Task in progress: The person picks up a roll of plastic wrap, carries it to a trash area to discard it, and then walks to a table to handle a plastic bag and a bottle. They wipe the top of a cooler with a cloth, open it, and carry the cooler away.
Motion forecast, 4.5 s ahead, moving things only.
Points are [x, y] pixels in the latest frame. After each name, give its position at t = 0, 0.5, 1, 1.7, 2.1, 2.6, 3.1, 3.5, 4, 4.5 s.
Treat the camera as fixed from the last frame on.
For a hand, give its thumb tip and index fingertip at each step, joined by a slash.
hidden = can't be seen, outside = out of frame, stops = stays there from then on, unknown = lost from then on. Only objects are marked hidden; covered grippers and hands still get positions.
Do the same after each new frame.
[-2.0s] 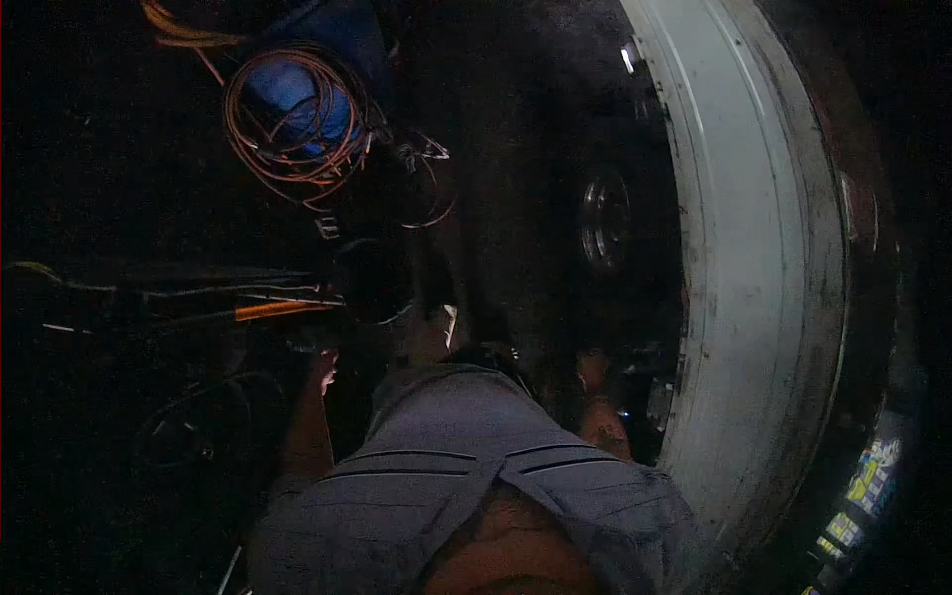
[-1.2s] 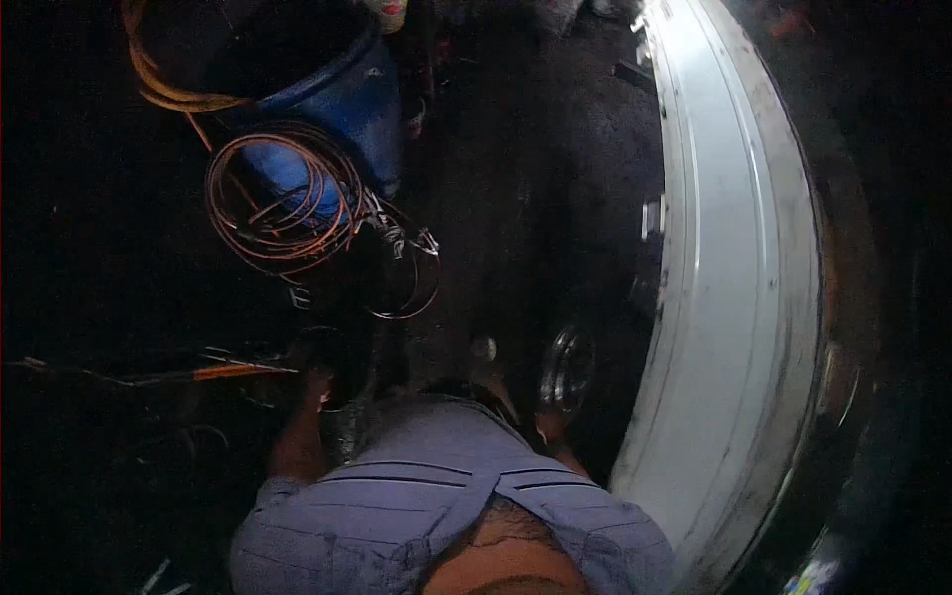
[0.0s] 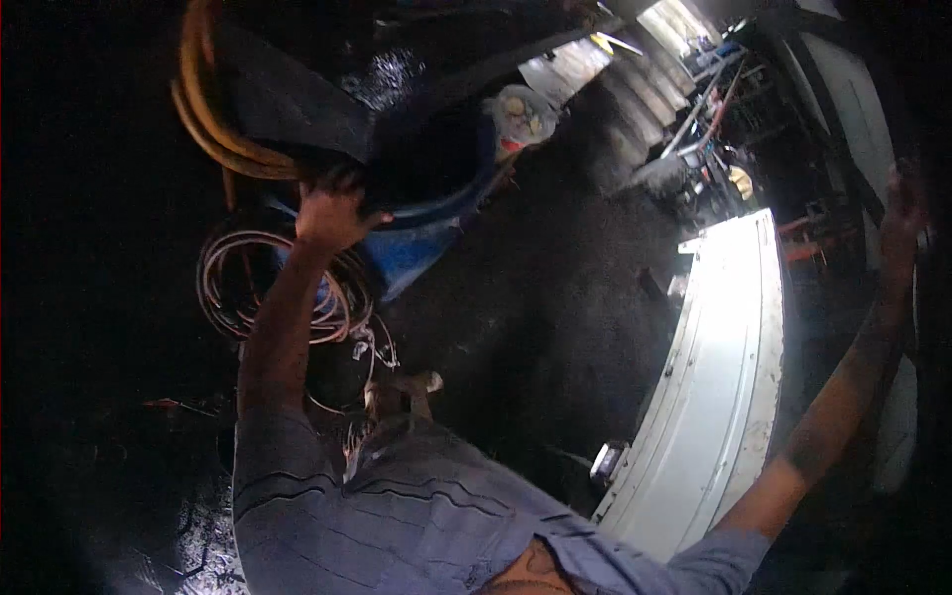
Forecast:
metal combination wrench: hidden hidden [444, 7] hidden hidden [321, 593] [241, 546] [218, 584] hidden hidden
left hand: [387, 215]/[359, 190] [389, 218]/[361, 197] [377, 219]/[353, 198] [390, 243]/[365, 217] [451, 462]/[432, 474] [436, 571]/[425, 574] outside outside [347, 578]/[345, 579] [321, 529]/[317, 530]

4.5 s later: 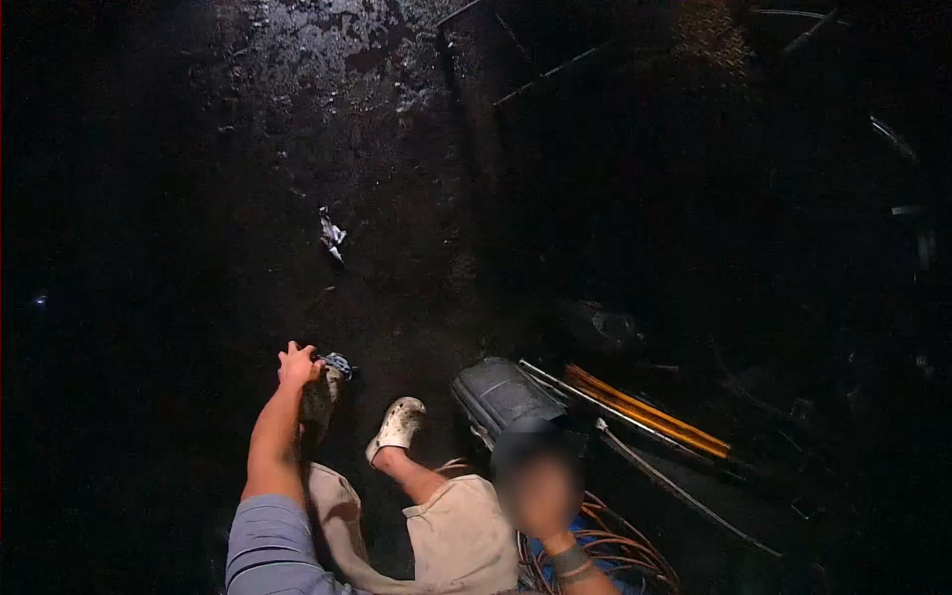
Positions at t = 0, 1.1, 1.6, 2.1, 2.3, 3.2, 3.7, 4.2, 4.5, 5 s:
crumpled gray plastic scrap: [336, 364] [352, 271] [330, 291] [192, 376] [100, 434] hidden hidden hidden hidden hidden
left hand: [318, 363]/[314, 343] [343, 276]/[347, 256] [325, 308]/[317, 303] [181, 411]/[176, 393] [70, 471]/[57, 396] unknown
right hand: [512, 483]/[521, 476] [505, 483]/[516, 478] [522, 496]/[535, 492] [608, 594]/[623, 586] outside unknown

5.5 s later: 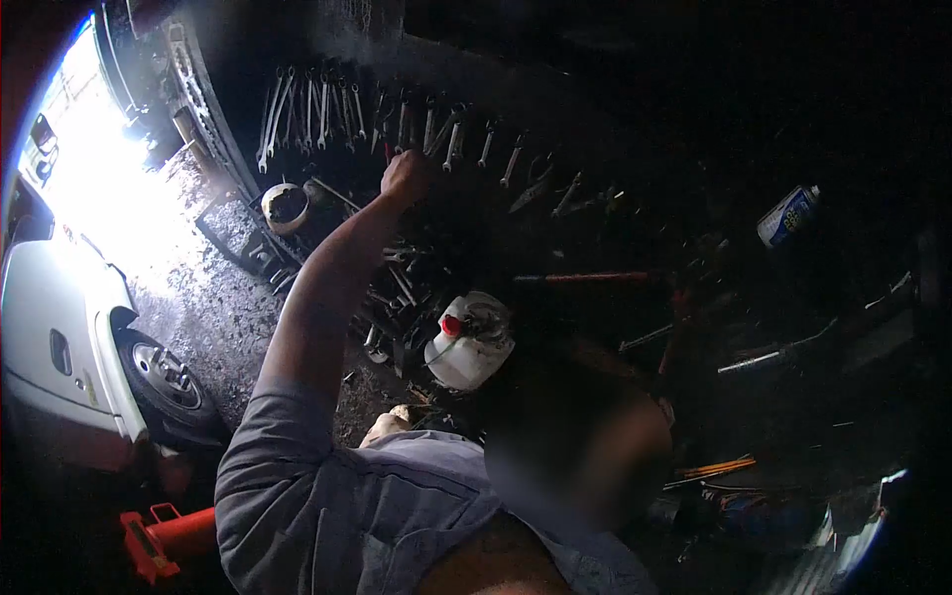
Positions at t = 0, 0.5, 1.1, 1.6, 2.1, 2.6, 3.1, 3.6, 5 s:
crumpled gray plastic scrap: hidden hidden [472, 257] [437, 352] [275, 402] [237, 411] [191, 363] [173, 252] [180, 120]
metal combination wrench: [442, 135] [461, 146] [328, 111] [328, 111] [328, 111] [328, 111] [328, 111] [328, 111] hidden
left hand: [431, 169]/[424, 166] [431, 187]/[430, 184] [412, 273]/[390, 259] [403, 373]/[378, 373] [312, 448]/[293, 462] [241, 405]/[239, 401] [195, 368]/[183, 347] [159, 280]/[160, 274] [109, 245]/[108, 248]
right hand: [645, 398]/[650, 397] [624, 389]/[627, 392] [597, 361]/[601, 369] [600, 352]/[612, 345] [475, 332]/[484, 303] [259, 426]/[234, 387] [206, 380]/[188, 349] [175, 257]/[170, 245] [178, 122]/[180, 114]

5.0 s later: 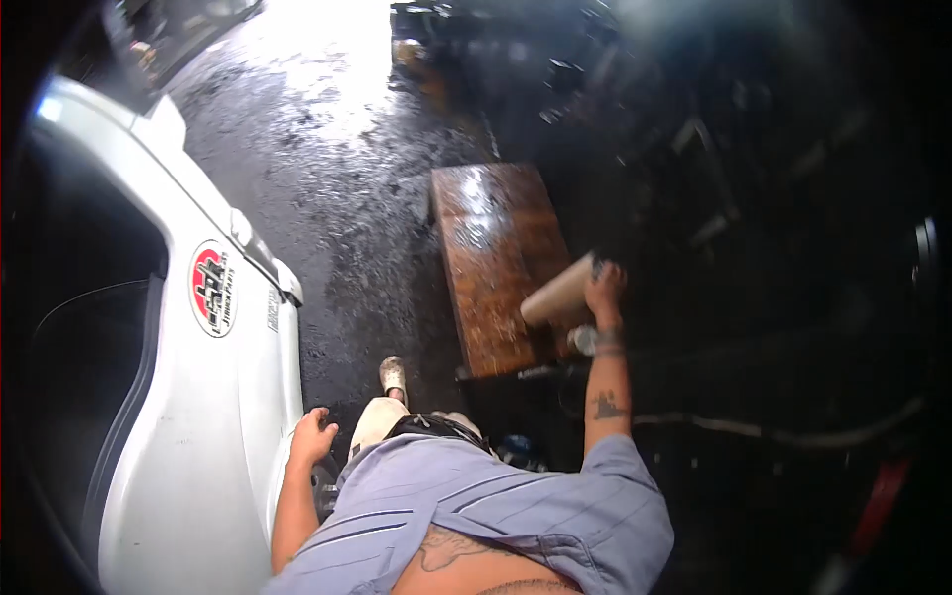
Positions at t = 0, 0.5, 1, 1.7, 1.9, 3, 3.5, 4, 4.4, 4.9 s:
roll of clear plastic wrap: [562, 292] [563, 276] [528, 232] [399, 69] [374, 30] outside [287, 1] [225, 9] [220, 5] [249, 8]
crumpled gray plastic scrap: [598, 271] [570, 247] [505, 192] [408, 32] [385, 1] outside outside outside outside outside
left hand: [333, 425]/[324, 411] [344, 246]/[347, 230] [294, 110]/[293, 109] [234, 124]/[234, 126] [244, 68]/[241, 74] [287, 10]/[286, 19] [245, 6]/[246, 8] outside outside [184, 43]/[183, 46]
right hand: [592, 269]/[604, 256] [567, 255]/[587, 245] [497, 197]/[509, 193] [396, 34]/[403, 36] [374, 2]/[381, 4] outside outside outside outside outside

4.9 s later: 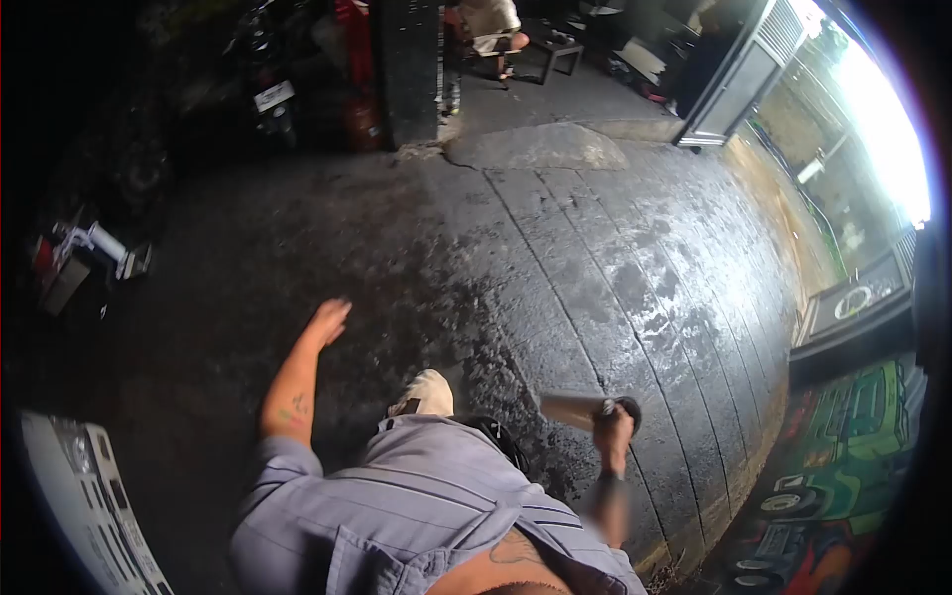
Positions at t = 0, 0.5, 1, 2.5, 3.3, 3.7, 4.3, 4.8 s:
roll of clear plastic wrap: [586, 412] hidden hidden [746, 246] [765, 234] [771, 238] [785, 245] [794, 248]
crumpled gray plastic scrap: [607, 408] hidden hidden [755, 253] [770, 238] [776, 243] [789, 249] [798, 253]
left hand: [347, 300]/[345, 304] [471, 245]/[462, 248] [597, 189]/[590, 187] [682, 187]/[680, 187] [725, 184]/[722, 184] [730, 190]/[728, 190] [778, 194]/[776, 193] [791, 202]/[789, 203]
right hand: [599, 408]/[606, 406] [633, 440]/[640, 447] [665, 359]/[668, 368] [752, 249]/[754, 255] [768, 235]/[770, 240] [775, 241]/[776, 244] [788, 247]/[789, 250] [797, 251]/[798, 254]

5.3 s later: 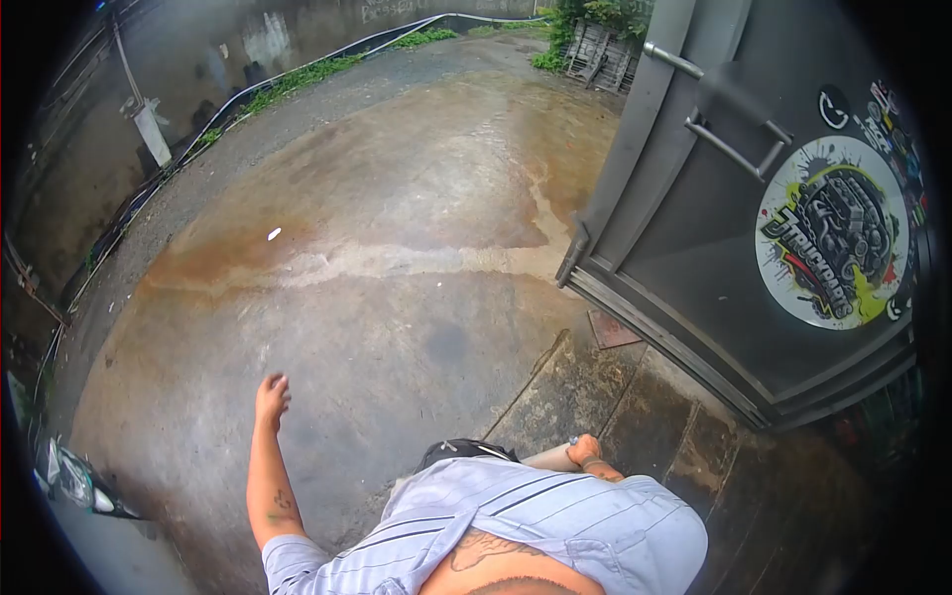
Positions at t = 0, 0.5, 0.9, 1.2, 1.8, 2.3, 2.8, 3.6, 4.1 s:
roll of clear plastic wrap: [553, 458] [510, 313] [506, 239] [516, 194] [518, 142] [530, 127] [579, 115] [617, 101] [634, 94]
crumpled gray plastic scrap: [573, 442] [545, 306] [532, 236] [535, 189] [531, 147] [547, 131] [583, 117] [625, 104] [640, 95]
left hand: [285, 383]/[283, 377] [315, 295]/[316, 300] [419, 94]/[419, 91] [386, 122]/[384, 127] [466, 88]/[465, 91] [485, 81]/[485, 83] [518, 89]/[517, 92] [570, 80]/[569, 83] [593, 76]/[592, 79]
right hand: [568, 446]/[575, 442] [539, 306]/[547, 309] [530, 235]/[535, 239] [532, 188]/[537, 193] [529, 144]/[529, 150] [545, 128]/[546, 134] [581, 114]/[580, 119] [623, 101]/[624, 105] [639, 94]/[640, 97]

